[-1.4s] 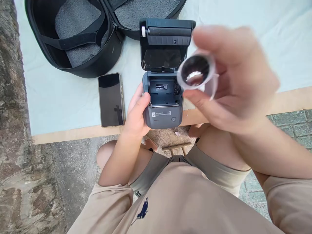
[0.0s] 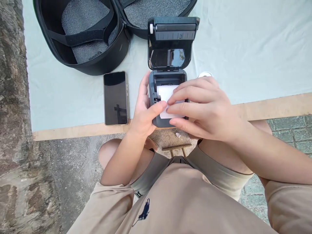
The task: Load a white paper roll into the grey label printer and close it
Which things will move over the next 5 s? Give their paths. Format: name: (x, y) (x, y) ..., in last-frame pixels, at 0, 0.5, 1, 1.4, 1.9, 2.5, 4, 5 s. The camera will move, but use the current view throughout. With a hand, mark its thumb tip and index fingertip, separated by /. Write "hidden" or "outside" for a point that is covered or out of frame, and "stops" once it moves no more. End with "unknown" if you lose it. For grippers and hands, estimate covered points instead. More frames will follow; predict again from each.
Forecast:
grey label printer: (167, 84) (172, 97) (170, 101) (172, 101) (170, 98) (173, 91) stops
thin white paper roll with wide black core: (167, 96) (175, 110) hidden hidden hidden (174, 93) (288, 26) (237, 61)
left hand: (166, 101)/(156, 73) (171, 110)/(160, 75) (166, 102)/(167, 86) (160, 95)/(165, 84) (146, 82)/(165, 83) (154, 84)/(168, 77) (153, 86)/(164, 80) (153, 84)/(166, 76)
right hand: (171, 118)/(173, 114) (203, 79)/(204, 47) (175, 108)/(176, 91) (184, 97)/(181, 85) (180, 104)/(175, 85) (202, 75)/(205, 78) (296, 20)/(245, 23) (211, 91)/(222, 54)

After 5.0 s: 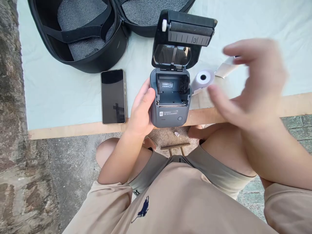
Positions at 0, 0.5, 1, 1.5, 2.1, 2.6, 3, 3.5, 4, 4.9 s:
grey label printer: (171, 90) (170, 90) (171, 90) (168, 94) (167, 97) (168, 85) (166, 85) (166, 84) (162, 84) (171, 88)
thick white paper roll with narrow core: (201, 81) (198, 82) (230, 58) (178, 84) (169, 88) (166, 95) (167, 93) (166, 97) (165, 96) hidden
left hand: (151, 83)/(163, 74) (151, 83)/(164, 76) (150, 84)/(164, 75) (149, 84)/(162, 74) (149, 85)/(165, 80) (159, 93)/(158, 72) (165, 100)/(159, 76) (165, 108)/(154, 72) (164, 103)/(150, 73) (173, 108)/(165, 82)
right hand: (208, 90)/(220, 52) (196, 90)/(187, 74) (216, 72)/(240, 19) (191, 95)/(167, 75) (179, 87)/(169, 84) (171, 106)/(171, 109) (178, 96)/(181, 85) (173, 107)/(177, 67) (173, 111)/(173, 62) (181, 96)/(181, 56)

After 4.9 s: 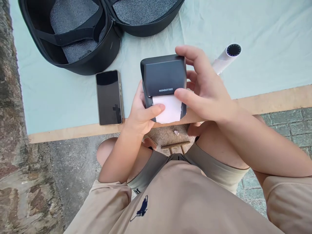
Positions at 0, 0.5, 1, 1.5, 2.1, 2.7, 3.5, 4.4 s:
grey label printer: (164, 87) (166, 92) (171, 92) (180, 86) (184, 84) (181, 88) (181, 87) (166, 84)
left hand: (167, 107)/(159, 81) (157, 100)/(160, 80) (153, 93)/(164, 80) (126, 79)/(151, 70) (123, 100)/(87, 66) (105, 96)/(73, 70) (114, 102)/(94, 83) (131, 73)/(161, 67)
right hand: (174, 95)/(172, 55) (169, 105)/(170, 62) (174, 97)/(174, 60) (185, 88)/(186, 51) (186, 89)/(195, 49) (182, 94)/(189, 54) (181, 94)/(189, 54) (165, 92)/(163, 42)

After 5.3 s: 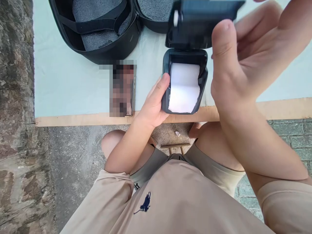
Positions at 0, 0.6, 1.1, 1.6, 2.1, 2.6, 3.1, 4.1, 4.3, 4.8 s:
grey label printer: (185, 73) (186, 73) (184, 75) (183, 73) (184, 73) (184, 76) (185, 75) (186, 74) (184, 81) (186, 80)
thin white paper roll with wide black core: (244, 60) (244, 60) (244, 60) (244, 60) (244, 60) (244, 60) (236, 65) hidden (210, 55) (194, 68)
thick white paper roll with narrow core: (185, 79) (190, 85) (244, 70) outside (289, 52) stops
left hand: (163, 69)/(185, 72) (169, 73)/(184, 69) (164, 74)/(180, 74) (155, 69)/(182, 67) (157, 68)/(183, 67) (160, 71)/(182, 69) (163, 67)/(190, 74) (164, 71)/(186, 73) (167, 73)/(183, 76) (173, 77)/(182, 78)

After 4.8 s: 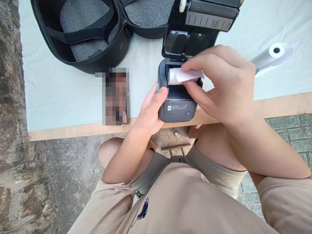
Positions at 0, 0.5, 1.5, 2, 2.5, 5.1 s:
grey label printer: (178, 86) (180, 83) (173, 78) (172, 78) (178, 82) (178, 83)
thin white paper roll with wide black core: (184, 76) (184, 81) (175, 87) (173, 90) (177, 95) hidden
left hand: (165, 85)/(175, 84) (166, 85)/(175, 83) (172, 93)/(170, 79) (172, 97)/(169, 81) (176, 105)/(169, 82) (150, 76)/(177, 72)
right hand: (190, 78)/(180, 74) (201, 73)/(193, 78) (184, 90)/(186, 73) (182, 104)/(185, 71) (194, 85)/(196, 58) (186, 95)/(181, 58)

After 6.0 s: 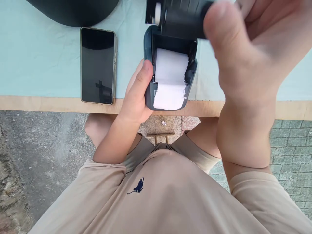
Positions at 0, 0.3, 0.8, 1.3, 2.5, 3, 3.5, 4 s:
grey label printer: (171, 62) (168, 60) (167, 60) (168, 62) (165, 61) (164, 61) (163, 67) (170, 69)
thin white paper roll with wide black core: (171, 70) (169, 67) (172, 69) (262, 26) (213, 49) (213, 49) hidden hidden
thick white paper roll with narrow core: (271, 58) (271, 58) (271, 58) hidden hidden hidden (185, 34) (172, 54)
left hand: (148, 53)/(174, 56) (137, 53)/(169, 55) (154, 59)/(170, 54) (137, 53)/(171, 63) (125, 51)/(168, 59) (123, 54)/(166, 62) (138, 59)/(163, 56) (152, 63)/(167, 55)
right hand: outside/(214, 13) outside/(240, 6) (180, 72)/(171, 61) (252, 25)/(249, 23) unknown

